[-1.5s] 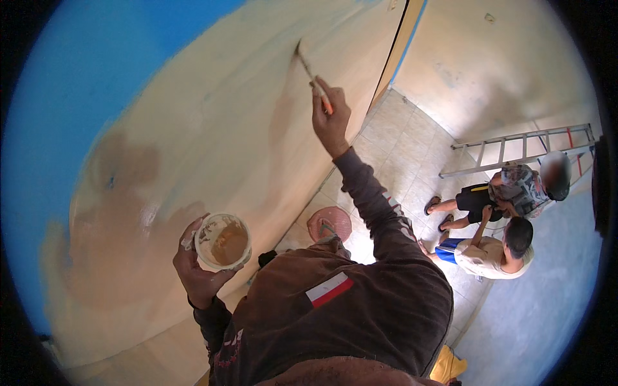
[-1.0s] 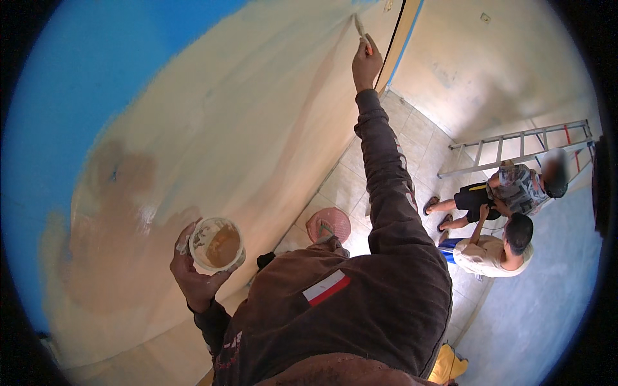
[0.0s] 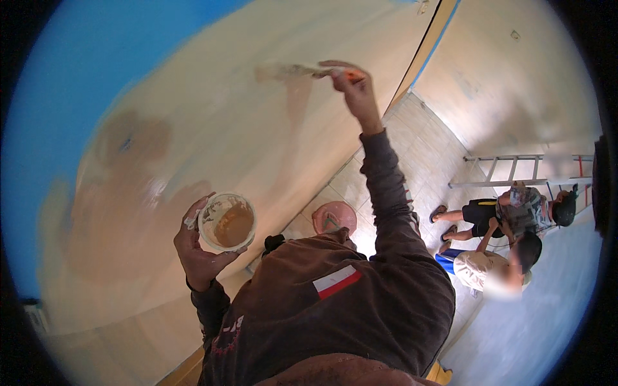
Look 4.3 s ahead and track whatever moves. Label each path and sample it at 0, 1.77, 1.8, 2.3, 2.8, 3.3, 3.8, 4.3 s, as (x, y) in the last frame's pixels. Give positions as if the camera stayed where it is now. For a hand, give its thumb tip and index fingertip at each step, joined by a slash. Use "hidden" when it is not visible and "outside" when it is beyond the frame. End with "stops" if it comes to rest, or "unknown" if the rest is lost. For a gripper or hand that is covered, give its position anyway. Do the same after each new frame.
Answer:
paintbrush with orange handle tip: (311, 71) (243, 20) (246, 15) outside outside (210, 52) (272, 10) (216, 5)
clear plastic cup of beige paint: (227, 223) (198, 221) (197, 221) (192, 217) (189, 213) (194, 214) (196, 212) (198, 211)
left hand: (246, 245)/(206, 199) (222, 245)/(171, 205) (222, 244)/(171, 204) (219, 237)/(165, 199) (214, 231)/(163, 199) (218, 236)/(169, 201) (223, 230)/(171, 196) (223, 229)/(171, 195)
right hand: (331, 69)/(321, 64) (285, 8)/(272, 5) (290, 6)/(276, 3) outside outside (241, 53)/(234, 41) (317, 5)/(300, 4) outside

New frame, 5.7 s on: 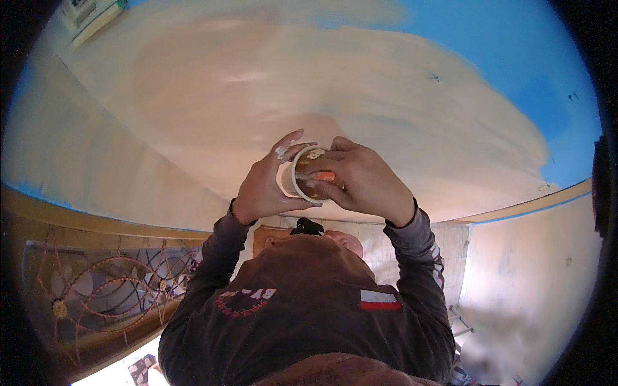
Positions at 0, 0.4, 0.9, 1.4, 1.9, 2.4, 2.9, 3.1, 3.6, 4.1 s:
paintbrush with orange handle tip: (313, 176) (316, 168) (319, 174) (317, 179) (373, 131) (378, 50) (481, 98) (492, 102) (415, 62) (458, 77)
clear plastic cup of beige paint: (307, 174) (308, 174) (313, 180) (312, 178) (309, 145) (292, 98) (262, 99) (264, 94) (283, 85) (269, 93)
left hand: (317, 203)/(301, 130) (314, 200)/(297, 135) (314, 203)/(307, 148) (313, 204)/(302, 142) (318, 169)/(285, 99) (313, 104)/(266, 29) (280, 110)/(235, 47) (277, 108)/(241, 48) (299, 97)/(262, 36) (283, 106)/(248, 51)
right hand: (315, 183)/(317, 173) (324, 178)/(316, 168) (329, 183)/(321, 170) (321, 186)/(317, 174) (407, 122)/(392, 124) (417, 65)/(407, 53) (505, 130)/(501, 118) (495, 128)/(494, 118) (405, 79)/(420, 61) (472, 95)/(469, 85)

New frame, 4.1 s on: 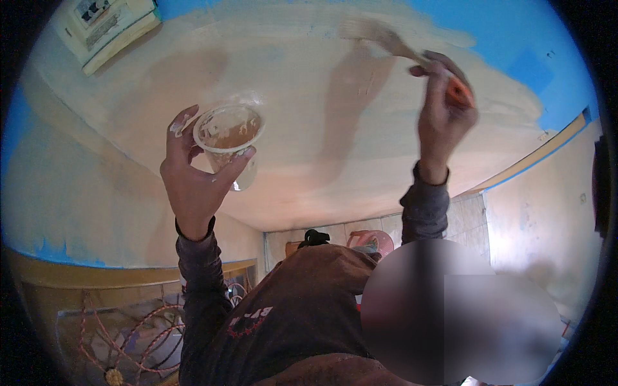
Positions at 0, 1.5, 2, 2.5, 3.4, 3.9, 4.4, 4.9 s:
paintbrush with orange handle tip: (410, 54) (286, 40) (484, 61) (251, 62) (463, 58) (441, 72) (265, 84) (429, 60)
clear plastic cup of beige paint: (230, 141) (222, 147) (219, 149) (221, 153) (219, 153) (225, 156) (219, 161) (223, 156)
left hand: (246, 148)/(197, 109) (235, 161)/(198, 121) (232, 160)/(195, 123) (233, 165)/(198, 128) (228, 170)/(197, 131) (237, 173)/(207, 134) (228, 177)/(199, 144) (232, 174)/(203, 139)
right hand: (432, 69)/(426, 58) (309, 43)/(301, 38) (505, 76)/(498, 67) (281, 90)/(269, 82) (479, 84)/(475, 65) (457, 100)/(460, 78) (278, 94)/(273, 80) (447, 77)/(446, 64)

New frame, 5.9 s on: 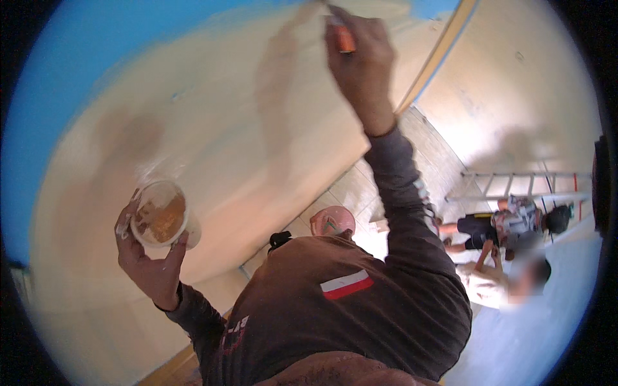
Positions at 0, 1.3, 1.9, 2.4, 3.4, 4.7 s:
paintbrush with orange handle tip: (333, 17) outside (296, 16) outside (135, 109) outside
clear plastic cup of beige paint: (162, 215) (148, 210) (154, 207) (149, 210) (159, 211) (181, 223)
left hand: (180, 234)/(133, 203) (167, 231)/(118, 196) (173, 227)/(125, 192) (164, 231)/(119, 198) (184, 232)/(127, 197) (211, 239)/(159, 211)
right hand: (326, 33)/(335, 9) (358, 0)/outside (294, 29)/(299, 9) outside (131, 125)/(117, 100) outside

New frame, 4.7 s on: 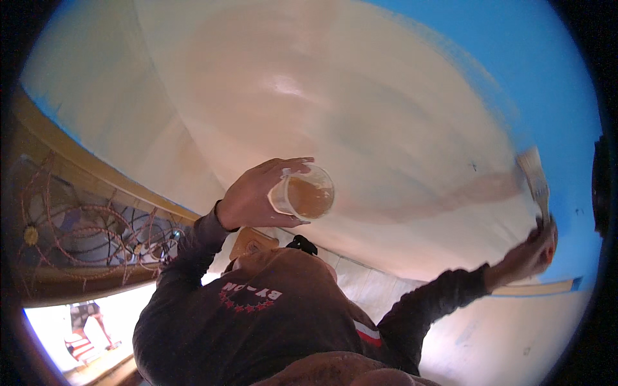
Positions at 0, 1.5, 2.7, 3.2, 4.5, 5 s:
paintbrush with orange handle tip: (542, 201) (550, 236) (540, 242) (523, 248) (513, 253) (525, 266)
clear plastic cup of beige paint: (304, 192) (305, 198) (288, 189) stops
left hand: (301, 220)/(307, 170) (296, 228)/(308, 174) (281, 215)/(292, 160) stops
right hand: (552, 227)/(551, 216) (553, 256)/(553, 248) (541, 262)/(543, 252) (521, 245)/(530, 246) (507, 262)/(515, 260) (526, 263)/(531, 263)

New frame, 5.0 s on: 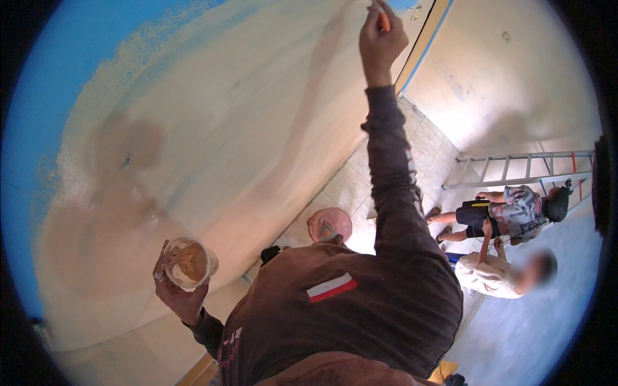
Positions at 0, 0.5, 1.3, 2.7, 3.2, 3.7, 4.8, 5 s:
paintbrush with orange handle tip: (378, 10) (358, 4) (340, 10) outside (304, 16) outside outside outside
right hand: (375, 8)/(378, 0) (379, 12)/(367, 6) (337, 20)/(344, 9) (356, 6)/outside (342, 18)/(324, 10) (412, 1)/outside outside outside

